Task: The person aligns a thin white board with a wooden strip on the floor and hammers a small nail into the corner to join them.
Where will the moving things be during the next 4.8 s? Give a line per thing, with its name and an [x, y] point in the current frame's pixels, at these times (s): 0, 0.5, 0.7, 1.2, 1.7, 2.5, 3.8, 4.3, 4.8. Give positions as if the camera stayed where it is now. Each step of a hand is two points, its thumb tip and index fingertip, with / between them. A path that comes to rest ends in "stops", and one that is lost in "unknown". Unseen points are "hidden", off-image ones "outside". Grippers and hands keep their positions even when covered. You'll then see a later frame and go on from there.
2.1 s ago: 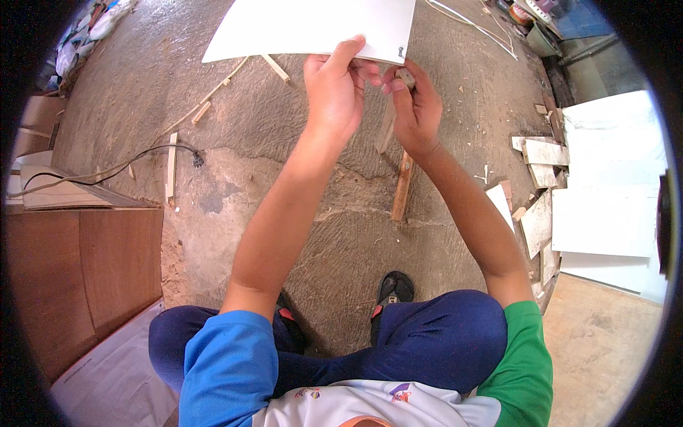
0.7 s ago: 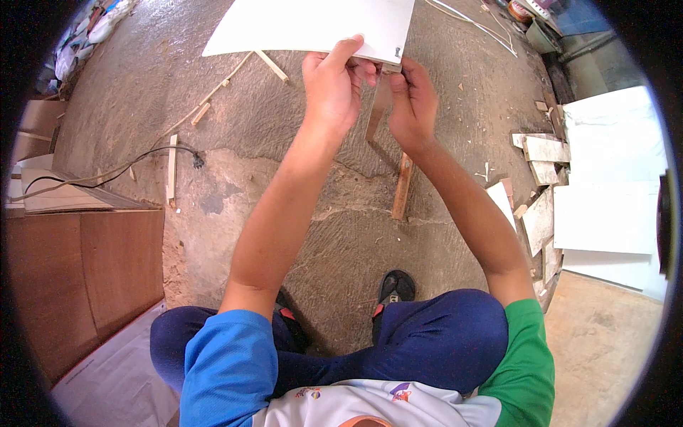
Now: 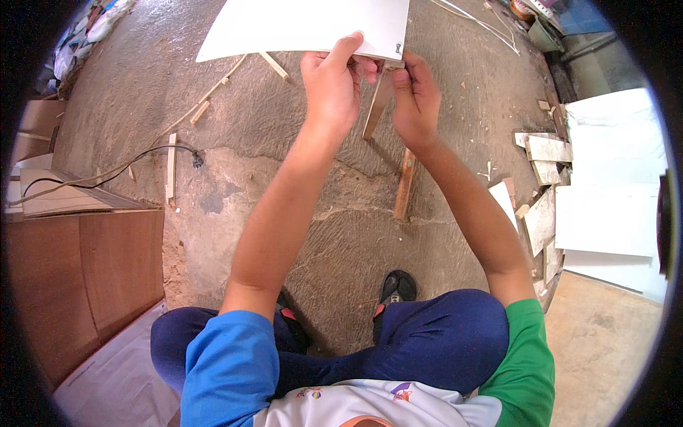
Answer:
right hand: [397, 70]/[394, 52] [396, 68]/[396, 58] [395, 69]/[395, 59] [380, 76]/[390, 57] [373, 76]/[392, 61] [377, 76]/[394, 57] [386, 70]/[399, 54] stops

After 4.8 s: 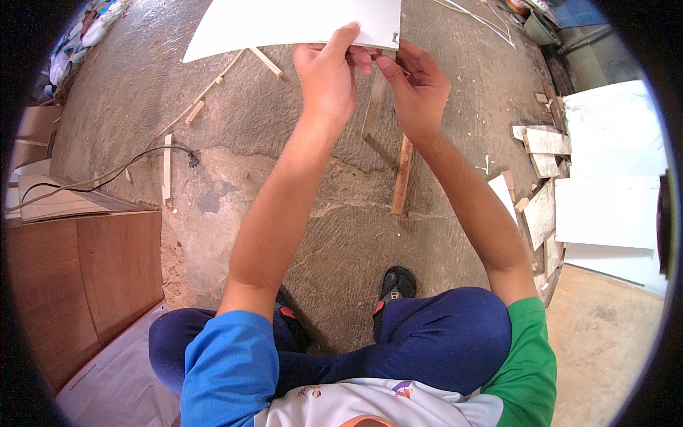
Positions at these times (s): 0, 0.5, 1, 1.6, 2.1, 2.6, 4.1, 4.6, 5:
hammer with wooden handle: [403, 168] [403, 168] [403, 168] [403, 168] [403, 168] [405, 159] [467, 94] [471, 144] [483, 156]
left hand: [352, 26]/[359, 29] [351, 28]/[358, 31] [351, 26]/[356, 30] [351, 26]/[360, 30] [354, 24]/[359, 28] [356, 26]/[361, 33] [366, 44]/[366, 48] [370, 46]/[368, 49] [364, 48]/[362, 48]
right hand: [379, 62]/[391, 45] [378, 63]/[389, 45] [379, 61]/[390, 43] [380, 60]/[390, 43] [379, 63]/[389, 43] [396, 170]/[415, 162] [437, 156]/[461, 138] [456, 219]/[484, 174] [470, 231]/[496, 183]

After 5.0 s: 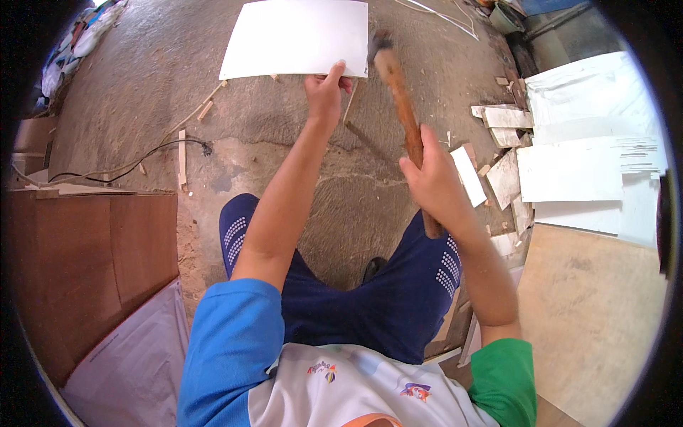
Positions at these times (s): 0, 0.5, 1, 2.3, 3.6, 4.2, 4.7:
thin white board: [298, 37] [299, 37] [296, 37] [295, 41] [299, 48] [292, 76] [301, 94]
long wooden strip: [351, 101] [352, 101] [351, 102] [351, 103] [345, 101] [292, 141] [292, 141]
hammer with wooden handle: [406, 117] [409, 116] [408, 113] [406, 98] [374, 66] [364, 83] [363, 69]
left hand: [341, 64]/[340, 63] [342, 64]/[339, 64] [341, 64]/[338, 66] [339, 67]/[338, 70] [323, 68]/[329, 66] [305, 75]/[310, 76] [312, 79]/[317, 80]
right hand: [407, 159]/[421, 134] [409, 157]/[420, 134] [407, 166]/[422, 133] [396, 132]/[408, 131] [345, 89]/[362, 79] [350, 96]/[362, 94] [338, 83]/[355, 69]

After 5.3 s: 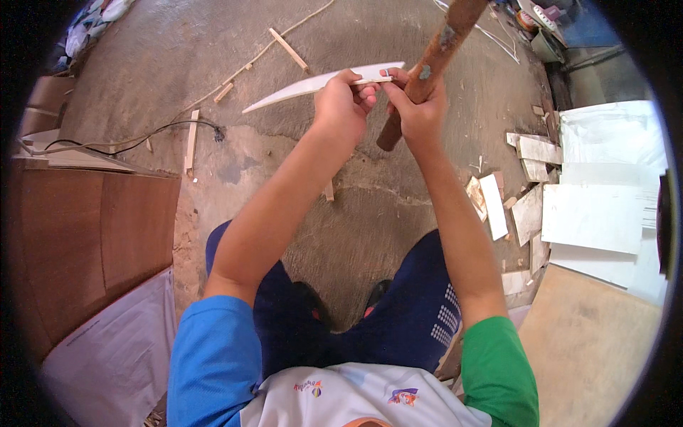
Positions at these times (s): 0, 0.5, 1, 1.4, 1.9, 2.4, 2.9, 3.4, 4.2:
thin white board: [320, 82] [341, 75] [353, 114] [356, 132] [356, 131] [361, 132] stops
hammer with wooden handle: [429, 68] [437, 107] [426, 168] [413, 208] [410, 207] [403, 213] stops
left hand: [354, 76]/[362, 76] [378, 106]/[377, 102] [362, 144]/[359, 139] [358, 158]/[355, 158] [352, 151]/[348, 151] stops
right hand: [388, 83]/[404, 70] [410, 118]/[417, 110] [411, 186]/[416, 179] [406, 230]/[410, 222] [407, 229]/[409, 222] [405, 241]/[407, 232] [403, 234]/[407, 227] [400, 241]/[404, 234] [400, 235]/[403, 229]

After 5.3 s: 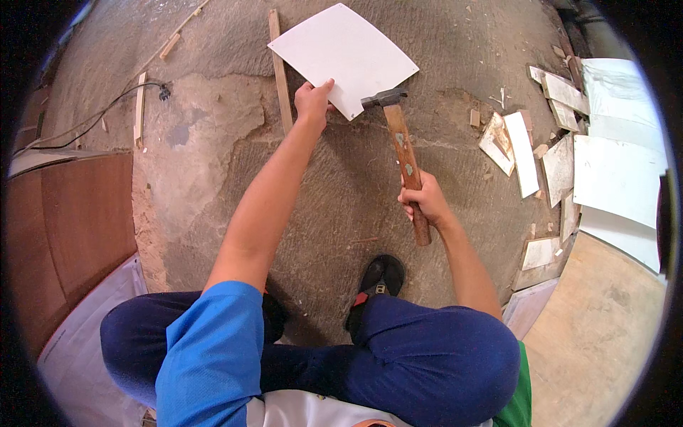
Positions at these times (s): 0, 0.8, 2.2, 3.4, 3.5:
thin white board: [343, 58] [333, 55] [236, 54] [261, 29] [260, 27]
long wooden strip: [281, 81] [281, 81] [281, 81] [403, 41] [398, 44]
hammer with wooden handle: [406, 158] [416, 129] [378, 100] stops
left hand: [331, 80]/[328, 81] [329, 73]/[324, 75] [246, 66]/[244, 70] [268, 39]/[260, 42] [267, 37]/[259, 40]
right hand: [403, 194]/[406, 184] [399, 155]/[406, 151] [298, 75]/[301, 67] [369, 48]/[369, 34] [373, 41]/[372, 29]

